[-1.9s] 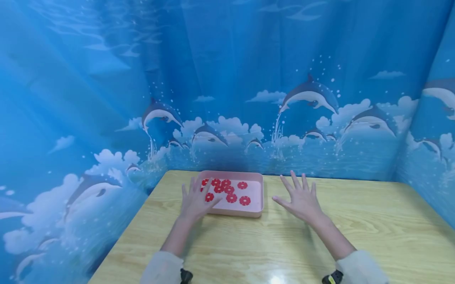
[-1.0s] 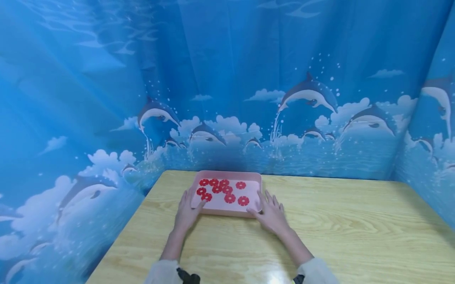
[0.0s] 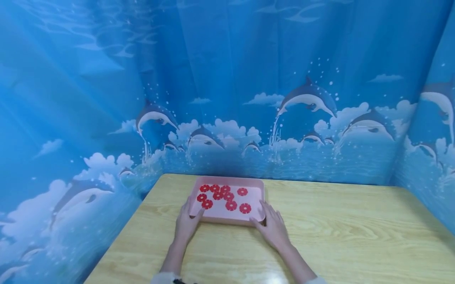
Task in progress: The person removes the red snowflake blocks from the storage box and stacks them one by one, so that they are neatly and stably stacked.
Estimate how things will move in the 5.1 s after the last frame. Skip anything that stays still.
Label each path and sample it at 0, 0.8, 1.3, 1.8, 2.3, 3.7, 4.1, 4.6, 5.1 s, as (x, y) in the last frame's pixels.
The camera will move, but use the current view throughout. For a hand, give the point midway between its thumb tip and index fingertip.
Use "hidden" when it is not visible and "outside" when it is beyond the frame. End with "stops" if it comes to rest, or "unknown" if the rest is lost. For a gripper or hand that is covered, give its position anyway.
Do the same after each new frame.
pink plastic tray: (228, 200) (237, 206) (245, 212) (253, 219) (258, 222) (269, 231) stops
red snowflake block: (245, 208) (254, 216) (263, 222) (272, 228) (277, 233) (289, 242) stops
red snowflake block: (242, 192) (250, 198) (258, 202) (266, 207) (270, 211) (280, 218) stops
red snowflake block: (231, 205) (240, 213) (247, 218) (255, 225) (260, 229) (271, 237) stops
left hand: (195, 203) (203, 210) (209, 216) (217, 222) (221, 225) (231, 235) (232, 237) (228, 232) (228, 233)
right hand: (255, 209) (266, 217) (276, 223) (286, 231) (291, 235) (305, 247) (307, 249) (307, 238) (296, 239)

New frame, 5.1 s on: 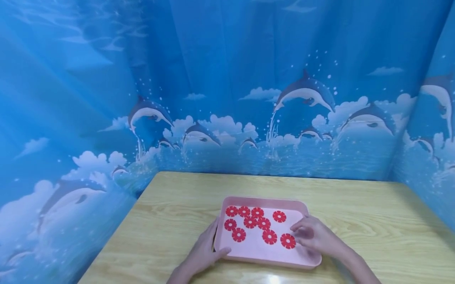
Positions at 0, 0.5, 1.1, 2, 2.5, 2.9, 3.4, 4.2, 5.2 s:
red snowflake block: (288, 241) (288, 241) (288, 241) (287, 240) (292, 231) (307, 225) (330, 226) (336, 230) (337, 232)
right hand: (293, 237) (293, 239) (293, 240) (294, 240) (299, 233) (315, 227) (337, 230) (343, 234) (343, 236)

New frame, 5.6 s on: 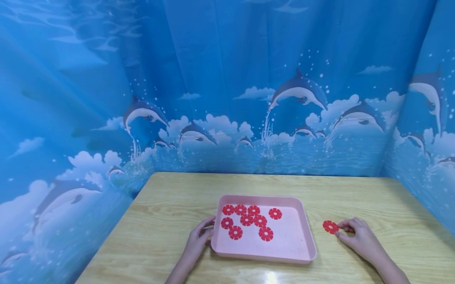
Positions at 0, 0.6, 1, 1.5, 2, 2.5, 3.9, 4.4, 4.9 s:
red snowflake block: (275, 214) (275, 214) (275, 214) (275, 214) (275, 214) (275, 213) (293, 211) (316, 211) (329, 216)
right hand: (337, 231) (321, 218) (288, 214) (280, 214) (279, 216) (279, 216) (300, 213) (323, 216) (336, 221)

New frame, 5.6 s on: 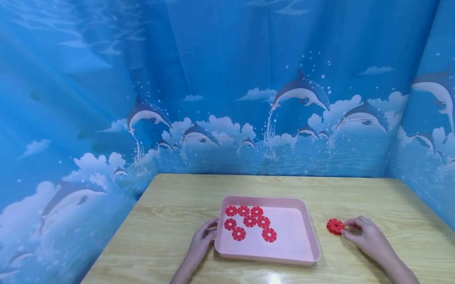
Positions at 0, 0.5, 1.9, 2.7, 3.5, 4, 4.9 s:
right hand: (343, 229) (342, 231) (342, 230) (340, 231) (334, 220) (289, 222) (272, 234)

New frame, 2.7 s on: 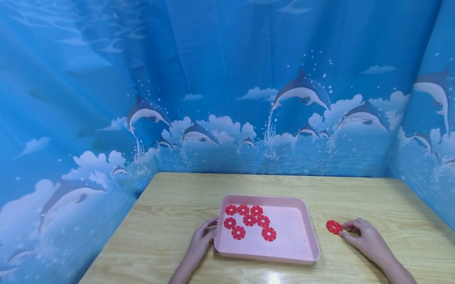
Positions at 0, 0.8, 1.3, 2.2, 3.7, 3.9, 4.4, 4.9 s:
red snowflake block: (269, 234) (269, 234) (269, 234) (269, 234) (269, 233) (270, 231) (278, 223) (294, 218)
right hand: (340, 230) (334, 220) (289, 222) (271, 233) (272, 234) (274, 233) (282, 225) (299, 221)

